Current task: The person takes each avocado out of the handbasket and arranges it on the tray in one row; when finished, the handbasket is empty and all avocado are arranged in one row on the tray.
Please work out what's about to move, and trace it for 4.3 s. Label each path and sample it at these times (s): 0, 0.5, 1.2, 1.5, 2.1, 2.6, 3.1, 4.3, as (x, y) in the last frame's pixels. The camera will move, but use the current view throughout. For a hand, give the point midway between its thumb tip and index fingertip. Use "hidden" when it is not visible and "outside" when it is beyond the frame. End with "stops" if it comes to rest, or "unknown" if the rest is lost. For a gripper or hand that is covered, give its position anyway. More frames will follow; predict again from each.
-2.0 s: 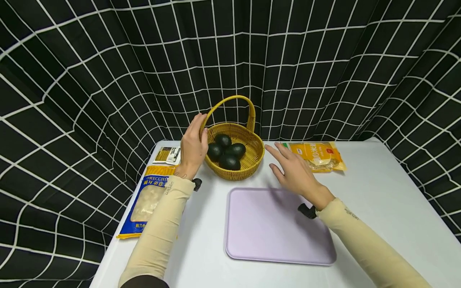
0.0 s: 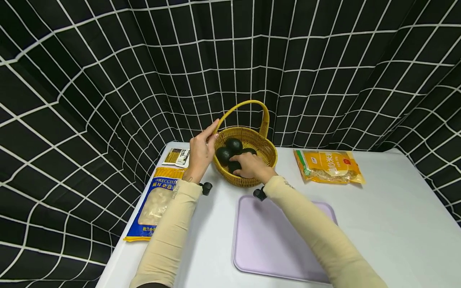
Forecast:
dark green avocado: (236, 167) (236, 167) (244, 160) (251, 159) (257, 165) (257, 178) (254, 193) (246, 219)
right hand: (235, 167) (236, 167) (244, 156) (249, 154) (255, 156) (256, 170) (253, 186) (243, 210)

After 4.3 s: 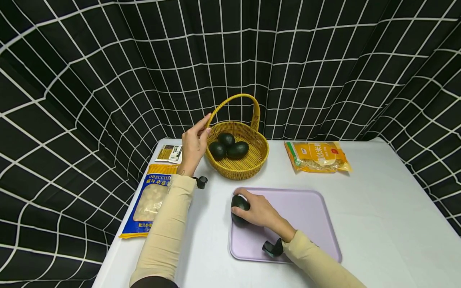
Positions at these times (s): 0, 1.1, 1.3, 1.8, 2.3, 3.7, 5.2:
right hand: (238, 202) (236, 200) (237, 200) (237, 200) (237, 197) (244, 155) (244, 142)

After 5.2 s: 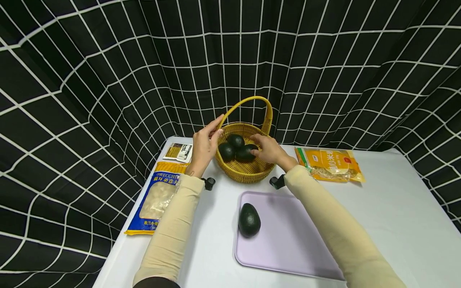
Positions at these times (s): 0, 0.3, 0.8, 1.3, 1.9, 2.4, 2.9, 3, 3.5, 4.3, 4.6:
dark green avocado: (246, 153) (247, 152) (247, 153) (245, 154) (243, 159) (242, 160) (243, 162) (243, 162) (244, 158) (257, 162) (263, 169)
right hand: (255, 145) (255, 146) (252, 149) (249, 152) (247, 153) (243, 159) (243, 163) (243, 163) (243, 159) (253, 161) (258, 166)

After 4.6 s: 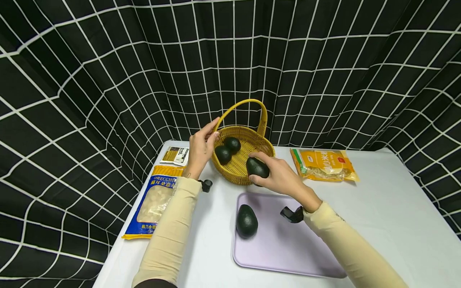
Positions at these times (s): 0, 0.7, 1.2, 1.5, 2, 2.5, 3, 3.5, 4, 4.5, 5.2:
dark green avocado: (258, 169) (262, 186) (266, 199) (267, 206) (267, 215) (266, 219) stops
right hand: (254, 167) (259, 182) (263, 193) (264, 200) (264, 207) (263, 209) (265, 211) (265, 211) (265, 208) (267, 194) (260, 160)

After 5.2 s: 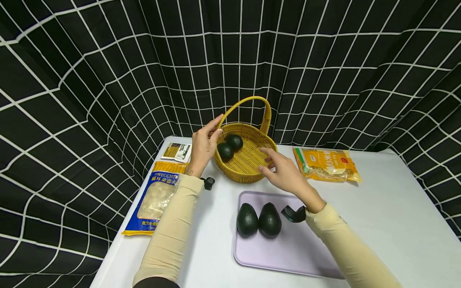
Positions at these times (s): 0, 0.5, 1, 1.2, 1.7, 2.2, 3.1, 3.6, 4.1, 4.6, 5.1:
right hand: (264, 159) (256, 146) (254, 139) (254, 137) (252, 134) (248, 132) (241, 133) (237, 137) (234, 136) stops

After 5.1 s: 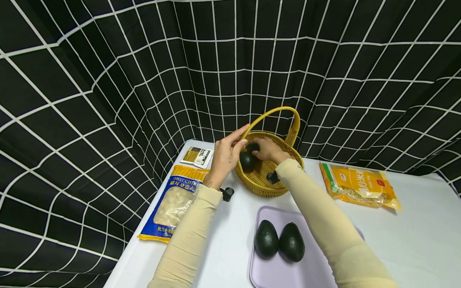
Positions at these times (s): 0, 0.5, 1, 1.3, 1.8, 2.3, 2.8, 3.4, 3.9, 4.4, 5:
dark green avocado: (253, 149) (254, 149) (254, 149) (253, 149) (256, 152) (259, 151) (263, 152) (278, 156) (289, 164) (302, 183) (316, 203)
right hand: (256, 148) (258, 147) (257, 148) (255, 149) (258, 153) (260, 152) (262, 152) (276, 154) (287, 162) (300, 179) (314, 197)

